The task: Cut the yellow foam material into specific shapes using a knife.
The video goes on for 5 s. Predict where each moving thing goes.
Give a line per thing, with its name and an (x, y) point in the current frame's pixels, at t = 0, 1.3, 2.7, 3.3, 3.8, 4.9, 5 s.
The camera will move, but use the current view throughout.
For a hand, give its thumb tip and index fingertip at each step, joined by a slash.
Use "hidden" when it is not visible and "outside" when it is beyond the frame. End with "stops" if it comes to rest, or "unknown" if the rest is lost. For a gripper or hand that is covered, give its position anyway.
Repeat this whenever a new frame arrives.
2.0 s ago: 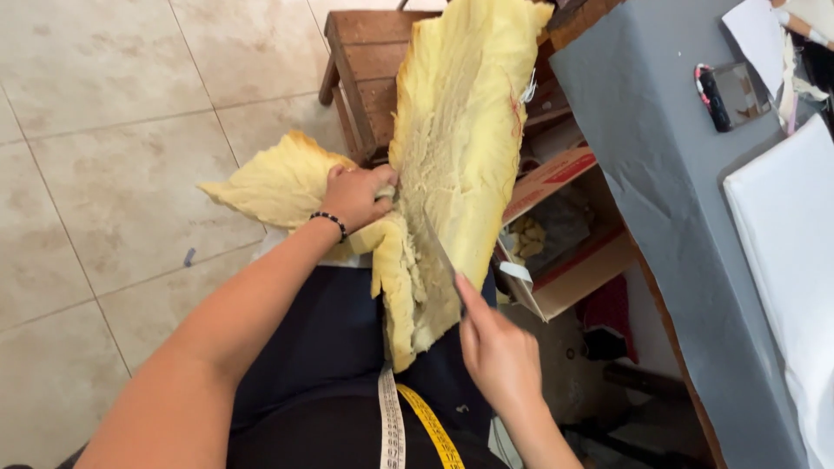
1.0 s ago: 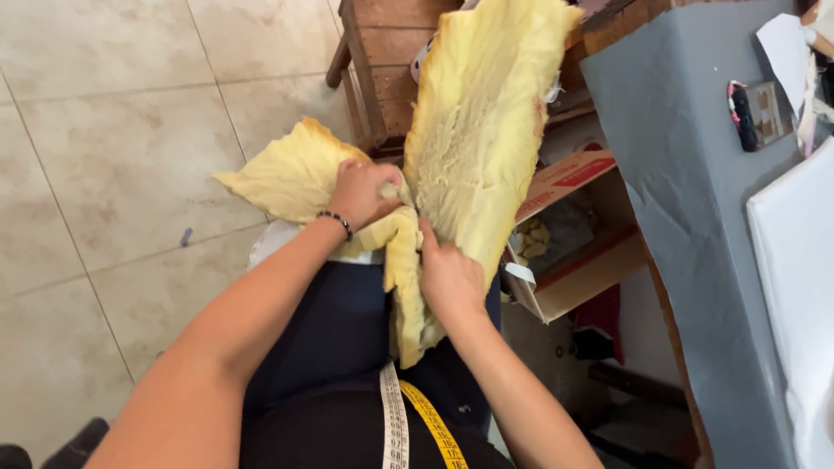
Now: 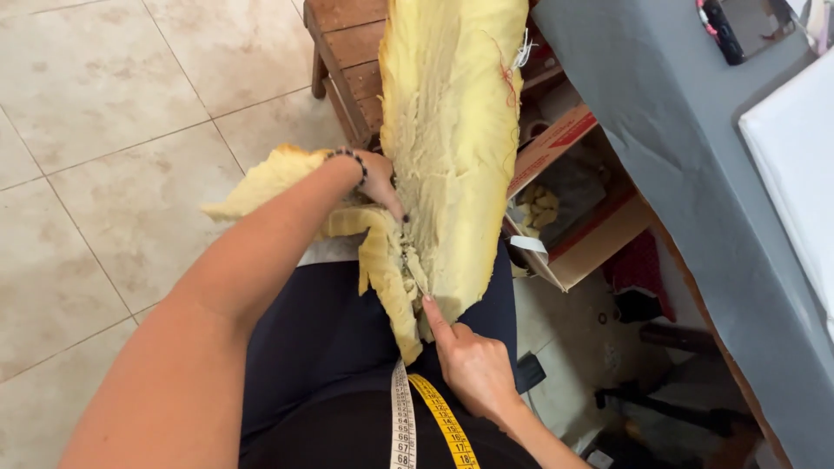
kitchen knife: (422, 292) (440, 182) (400, 240) (474, 272) (459, 184) (405, 206) (399, 195)
large yellow foam block: (453, 130) (436, 132) (436, 130) (436, 148) (437, 149) (434, 140) (431, 136)
thin yellow foam slice: (332, 215) (320, 218) (312, 213) (313, 210) (326, 206) (328, 218) (328, 216)
left hand: (406, 227)/(386, 175) (370, 234)/(369, 197) (369, 218)/(366, 196) (416, 231)/(376, 192) (375, 203)/(379, 179) (381, 210)/(373, 190) (380, 210)/(373, 190)
right hand: (449, 340)/(428, 299) (469, 239)/(452, 205) (419, 287)/(409, 250) (497, 323)/(498, 277) (437, 236)/(463, 199) (425, 245)/(411, 213) (419, 232)/(404, 202)

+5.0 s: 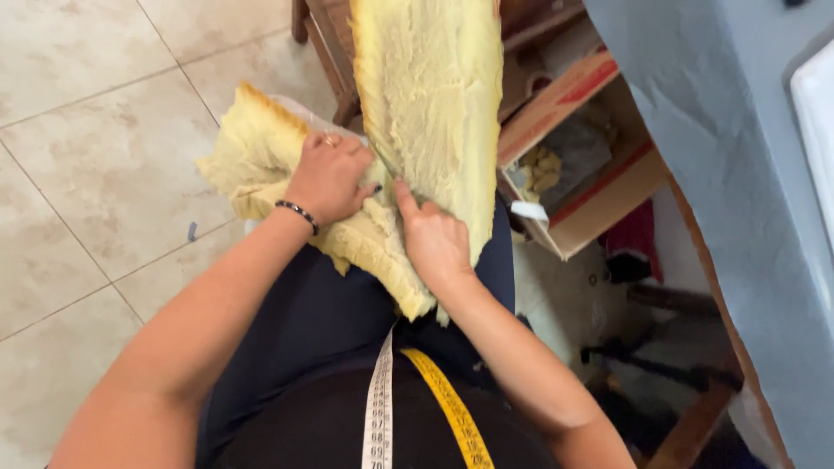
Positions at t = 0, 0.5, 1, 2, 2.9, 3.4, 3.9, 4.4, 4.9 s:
kitchen knife: (394, 176) (398, 208) (429, 296) (463, 139) (392, 183) (422, 268) (469, 209) (381, 87) (532, 125)
large yellow foam block: (430, 104) (428, 126) (430, 129) (430, 93) (423, 97) (422, 118) (433, 106) (430, 103) (447, 116)
thin yellow foam slice: (313, 195) (311, 197) (327, 211) (351, 236) (335, 227) (334, 238) (341, 259) (297, 311) (237, 271)
left hand: (371, 189)/(363, 166) (370, 190)/(367, 164) (366, 192)/(365, 166) (371, 204)/(364, 164) (374, 195)/(358, 175) (370, 203)/(359, 178) (347, 224)/(343, 193) (285, 307)/(312, 275) (195, 201)/(204, 174)
right hand: (416, 218)/(399, 184) (422, 259)/(404, 217) (445, 335)/(429, 303) (466, 196)/(480, 153) (408, 217)/(394, 190) (443, 313)/(430, 277) (476, 256)/(483, 220) (388, 160)/(409, 91) (541, 165)/(532, 139)

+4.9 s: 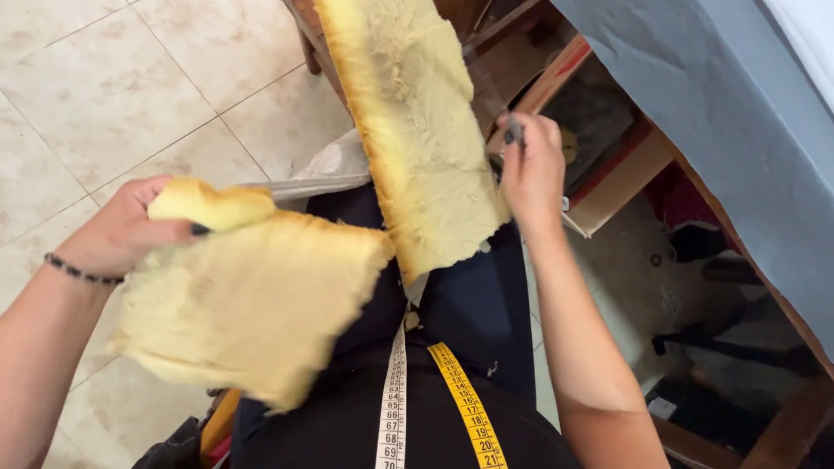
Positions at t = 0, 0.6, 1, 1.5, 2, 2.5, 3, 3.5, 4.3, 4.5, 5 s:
kitchen knife: (499, 108) (447, 54) outside (489, 11) (536, 79) (650, 161) (494, 262) (462, 274) (572, 312) (650, 261) (548, 194)
large yellow foam block: (410, 117) (421, 115) (452, 94) (462, 97) (480, 78) (521, 65) (376, 86) (391, 127) (457, 216) (466, 219) (474, 188)
thin yellow foam slice: (248, 293) (354, 347) (436, 357) (411, 386) (62, 142) (173, 97) (82, 403) stops
left hand: (201, 236)/(208, 211) (362, 296)/(393, 276) (456, 309)/(483, 300) (393, 300)/(413, 294) outside (141, 66)/(126, 73) outside outside (471, 231)/(456, 104) (507, 236)/(488, 132) (492, 184)/(502, 161)
right hand: (518, 147)/(503, 122) (488, 111)/(490, 107) (552, 51)/(561, 50) (553, 64)/(540, 66) (593, 98)/(581, 94) (631, 148)/(652, 138) (502, 222)/(502, 214) (445, 276)/(440, 282) (576, 347)/(572, 297) (650, 357)/(681, 293) (561, 280)/(570, 242)

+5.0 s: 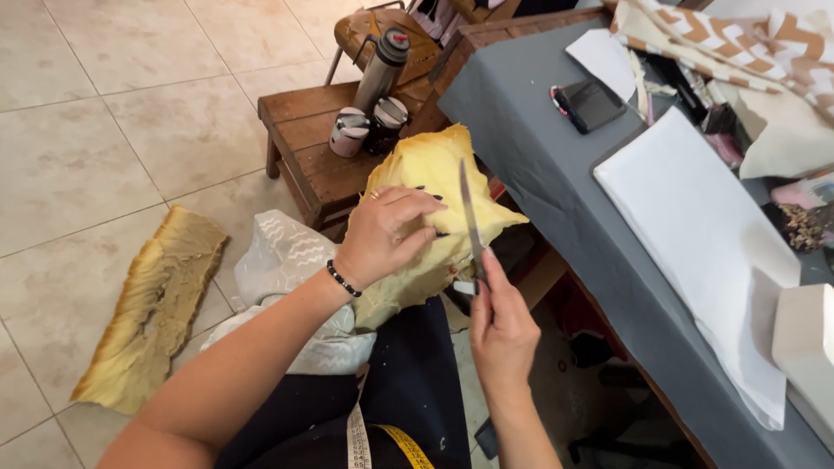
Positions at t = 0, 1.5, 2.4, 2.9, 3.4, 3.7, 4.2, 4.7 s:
kitchen knife: (472, 228) (501, 301) (432, 181) (453, 227) (451, 224) (449, 230) (444, 238) (456, 346)
left hand: (435, 227)/(443, 210) (459, 173)/(390, 188) (435, 232)/(419, 242) (430, 233)/(416, 243) (434, 236)/(423, 244) (431, 234)/(419, 246) (419, 229)/(410, 241) (411, 210)/(398, 220)
right hand: (481, 289)/(486, 256) (495, 367)/(511, 325) (449, 228)/(442, 195) (478, 291)/(466, 248) (462, 273)/(456, 239) (463, 275)/(451, 240) (456, 279)/(449, 248) (476, 406)/(473, 364)

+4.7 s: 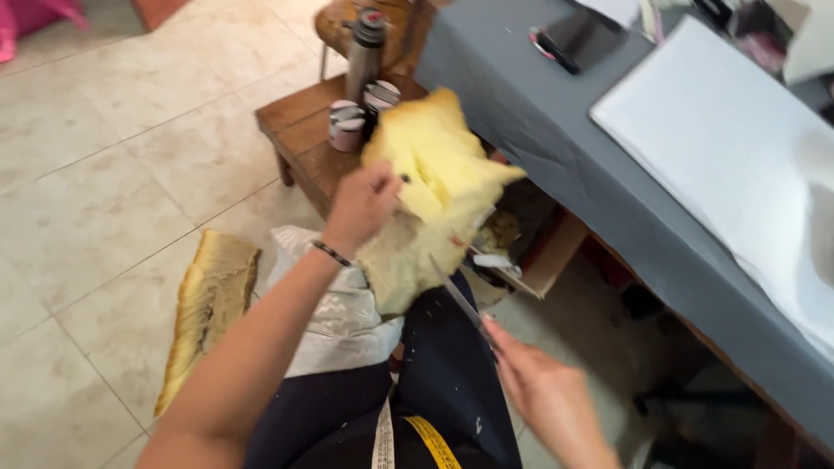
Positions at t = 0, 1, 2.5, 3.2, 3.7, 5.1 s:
kitchen knife: (468, 307) (484, 163) (456, 249) (426, 169) (387, 154) (417, 239)
large yellow foam block: (427, 202) (429, 192) (445, 201) (415, 186) (409, 179) (405, 198)
left hand: (396, 183)/(384, 196) (407, 185)/(388, 182) (414, 188)/(414, 206) (402, 138)/(360, 135) (378, 160)/(377, 176) (398, 169)/(390, 176)
right hand: (500, 363)/(487, 323) (448, 186)/(479, 146) (469, 301)/(461, 263) (454, 224)/(442, 193) (402, 182)/(391, 160) (434, 286)/(426, 248)

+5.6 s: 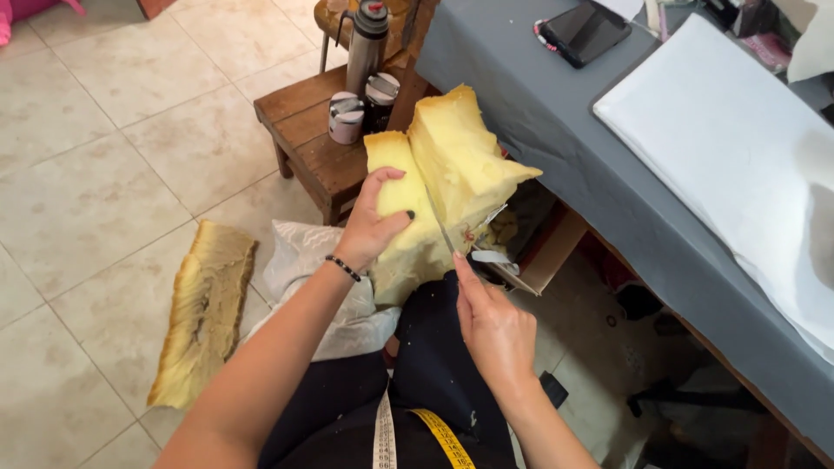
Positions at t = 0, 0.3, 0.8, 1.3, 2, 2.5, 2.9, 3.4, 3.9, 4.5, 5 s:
kitchen knife: (446, 238) (432, 197) (438, 257) (451, 273) (392, 178) (432, 255) (456, 287) (385, 118) (392, 151) (391, 172) (442, 277)
large yellow foam block: (437, 195) (440, 184) (449, 196) (434, 199) (419, 183) (450, 210) (422, 198) (426, 189) (432, 196) (451, 204) (456, 230)
left hand: (405, 215)/(401, 179) (402, 213)/(397, 175) (407, 217)/(402, 177) (401, 191)/(380, 205) (386, 192)/(378, 178) (408, 200)/(399, 193) (391, 188)/(399, 141) (409, 169)/(374, 158) (386, 195)/(385, 203) (400, 207)/(393, 217) (403, 202)/(377, 214)
right hand: (465, 287)/(459, 255) (442, 243)/(434, 209) (443, 301)/(440, 268) (475, 334)/(468, 305) (401, 211)/(396, 191) (448, 305)/(439, 264) (488, 346)/(474, 308) (412, 191)/(404, 146) (428, 206)/(413, 173) (410, 205)/(402, 185) (462, 324)/(449, 287)

